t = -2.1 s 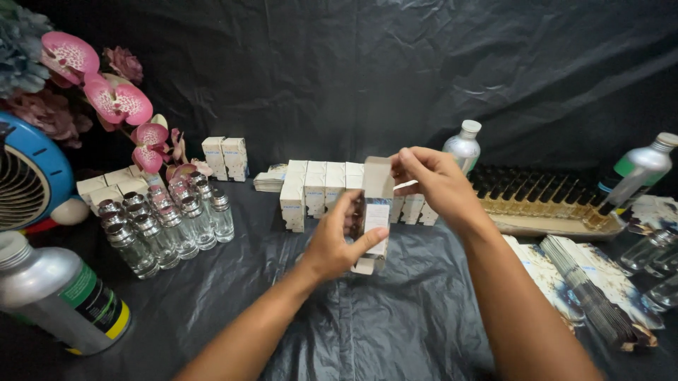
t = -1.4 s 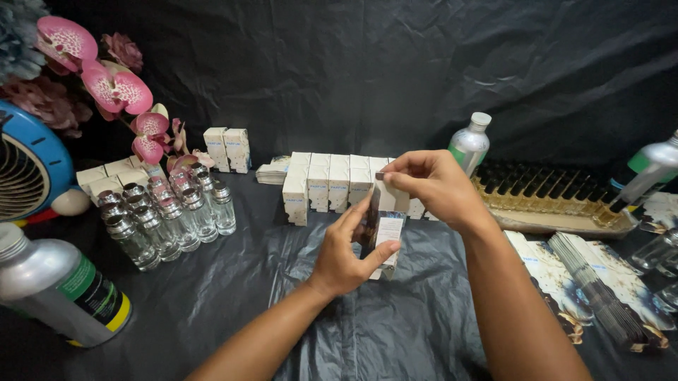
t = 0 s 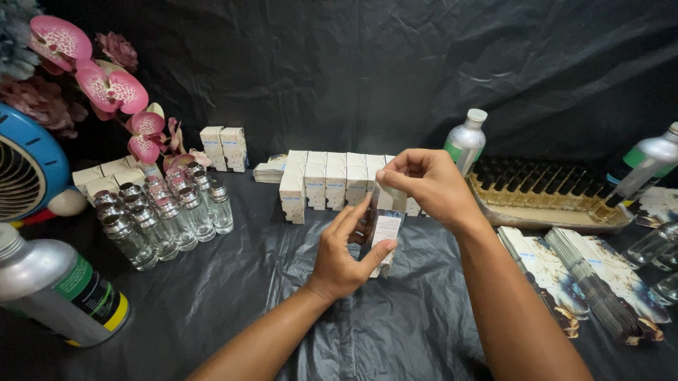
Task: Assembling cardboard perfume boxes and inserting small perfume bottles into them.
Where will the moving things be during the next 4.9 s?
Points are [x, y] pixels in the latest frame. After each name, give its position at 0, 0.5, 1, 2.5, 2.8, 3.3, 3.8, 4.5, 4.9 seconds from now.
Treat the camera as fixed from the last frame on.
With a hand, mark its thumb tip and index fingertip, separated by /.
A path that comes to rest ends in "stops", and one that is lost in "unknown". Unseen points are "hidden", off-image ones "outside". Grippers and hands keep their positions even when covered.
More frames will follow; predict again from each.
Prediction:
left hand: [392, 243]/[368, 194] [392, 241]/[369, 194] [392, 243]/[369, 194] [392, 244]/[370, 196] [393, 244]/[371, 197] [392, 243]/[370, 193] [388, 236]/[359, 181] [392, 243]/[381, 199] [389, 238]/[368, 197]
right hand: [380, 178]/[381, 175] [378, 178]/[379, 176] [380, 177]/[380, 176] [397, 182]/[383, 177] [382, 184]/[378, 178] [392, 191]/[381, 174] [401, 169]/[386, 165] [388, 201]/[379, 173] [380, 195]/[376, 190]

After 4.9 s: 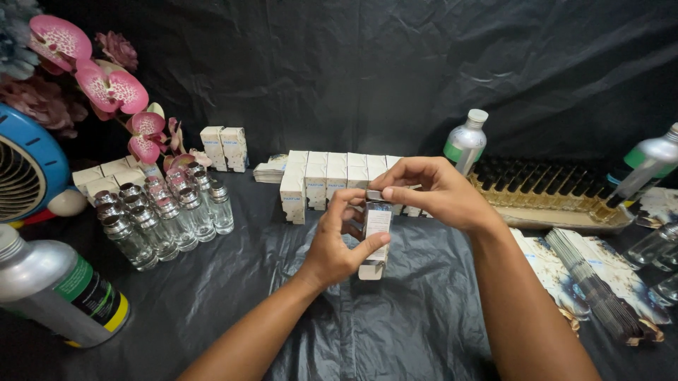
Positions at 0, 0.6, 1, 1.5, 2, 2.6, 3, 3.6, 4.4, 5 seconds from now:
printed cardboard perfume box: [376, 231] [373, 233] [367, 211] [383, 210] [442, 224] [506, 232] [516, 234] [502, 232] [381, 228] [362, 241]
small amber perfume bottle with black cap: hidden hidden hidden hidden hidden hidden [607, 207] [597, 178] [390, 207] hidden
left hand: [388, 237]/[368, 196] [387, 230]/[371, 192] [361, 204]/[329, 188] [387, 236]/[371, 207] [447, 242]/[430, 216] [510, 247]/[499, 220] [519, 251]/[511, 225] [504, 248]/[494, 227] [385, 244]/[371, 218] [370, 250]/[360, 224]
right hand: [380, 194]/[376, 189] [379, 206]/[374, 197] [386, 229]/[381, 183] [393, 221]/[392, 154] [471, 178]/[458, 170] [600, 196]/[602, 191] [614, 213]/[614, 203] [617, 167]/[612, 162] [396, 195]/[390, 187] [365, 229]/[363, 224]

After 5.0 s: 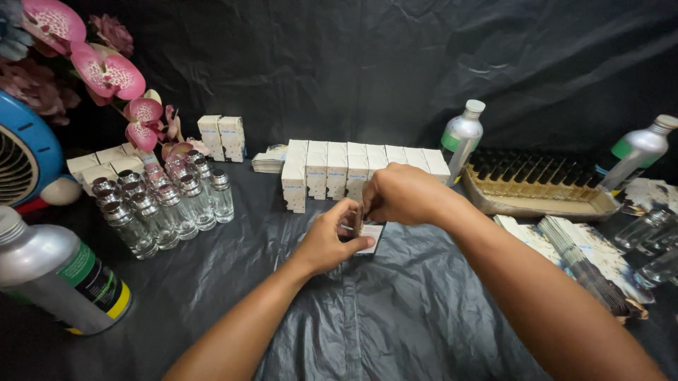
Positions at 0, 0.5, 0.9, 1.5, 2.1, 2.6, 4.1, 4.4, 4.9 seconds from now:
left hand: [374, 242]/[363, 215] [371, 241]/[351, 197] [371, 241]/[358, 202] [374, 240]/[381, 208] stops
right hand: [368, 220]/[367, 215] [391, 183]/[386, 179] [371, 213]/[379, 195] [374, 169]/[367, 183] [366, 188]/[363, 187] [367, 189]/[365, 188] [365, 188]/[365, 189] [373, 189]/[365, 186] [373, 189]/[365, 186]

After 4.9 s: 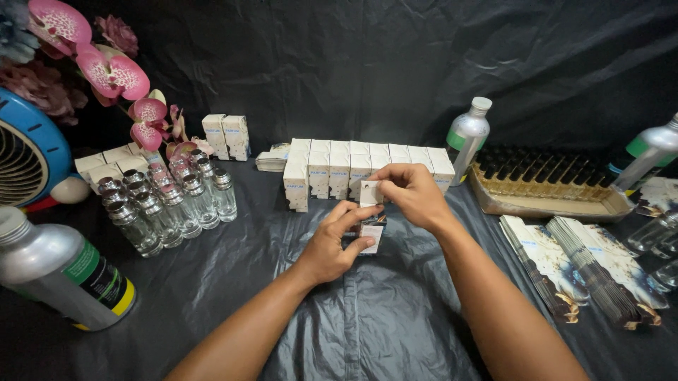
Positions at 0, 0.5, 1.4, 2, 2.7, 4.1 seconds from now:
printed cardboard perfume box: [371, 229] [370, 229] [370, 228] [367, 228] [370, 229] [321, 189]
left hand: [375, 238]/[382, 208] [376, 238]/[382, 208] [374, 237]/[373, 207] [373, 239]/[357, 207] [382, 251]/[360, 209] [314, 190]/[311, 172]
right hand: [374, 185]/[366, 182] [372, 186]/[365, 184] [374, 209]/[369, 194] [371, 221]/[372, 213] [387, 233]/[375, 213] [328, 193]/[326, 177]

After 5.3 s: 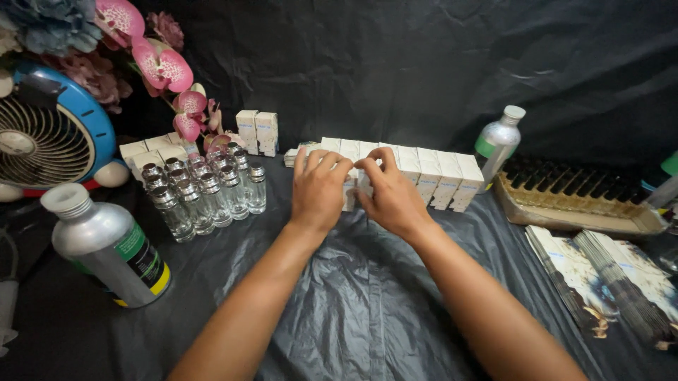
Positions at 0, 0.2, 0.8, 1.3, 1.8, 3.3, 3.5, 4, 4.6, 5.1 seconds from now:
printed cardboard perfume box: [570, 275] [570, 275] [570, 275] [573, 276] [594, 249] [437, 191] [432, 194] [420, 195] stops
left hand: [348, 173]/[348, 173] [375, 175]/[376, 176] [533, 238]/[538, 234] [556, 274]/[555, 272] [599, 248]/[570, 229] [446, 177]/[441, 170] [440, 180]/[439, 176] [430, 184]/[431, 176] stops
right hand: [361, 191]/[358, 168] [384, 186]/[384, 174] [554, 238]/[553, 232] [569, 278]/[591, 273] [605, 244]/[612, 239] [442, 217]/[453, 199] [439, 210]/[448, 201] [424, 230]/[432, 223] [422, 228]/[432, 226] [419, 217]/[425, 210]

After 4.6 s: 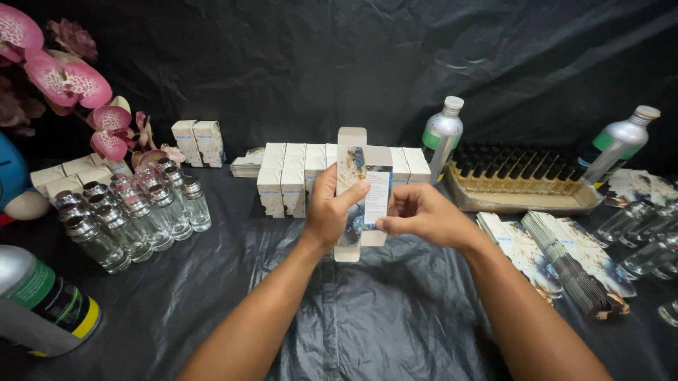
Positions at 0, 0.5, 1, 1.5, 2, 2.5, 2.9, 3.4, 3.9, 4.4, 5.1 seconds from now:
printed cardboard perfume box: [363, 195] [365, 195] [376, 235] [376, 194] [364, 190] [368, 193] [376, 201] [365, 195] [346, 200] [340, 213] [343, 218]
left hand: [372, 181]/[372, 174] [377, 182]/[374, 173] [382, 224]/[376, 211] [378, 194]/[377, 176] [370, 168]/[366, 178] [370, 174]/[371, 189] [379, 185]/[374, 198] [373, 180]/[367, 192] [355, 185]/[346, 197] [348, 210]/[342, 189] [355, 233]/[344, 202]
right hand: [374, 227]/[384, 223] [370, 216]/[375, 209] [386, 218]/[384, 180] [399, 177]/[401, 171] [376, 220]/[383, 206] [376, 213]/[387, 204] [390, 179]/[396, 181] [381, 186]/[384, 188] [366, 223]/[368, 208] [358, 203]/[355, 203] [342, 163]/[340, 168]

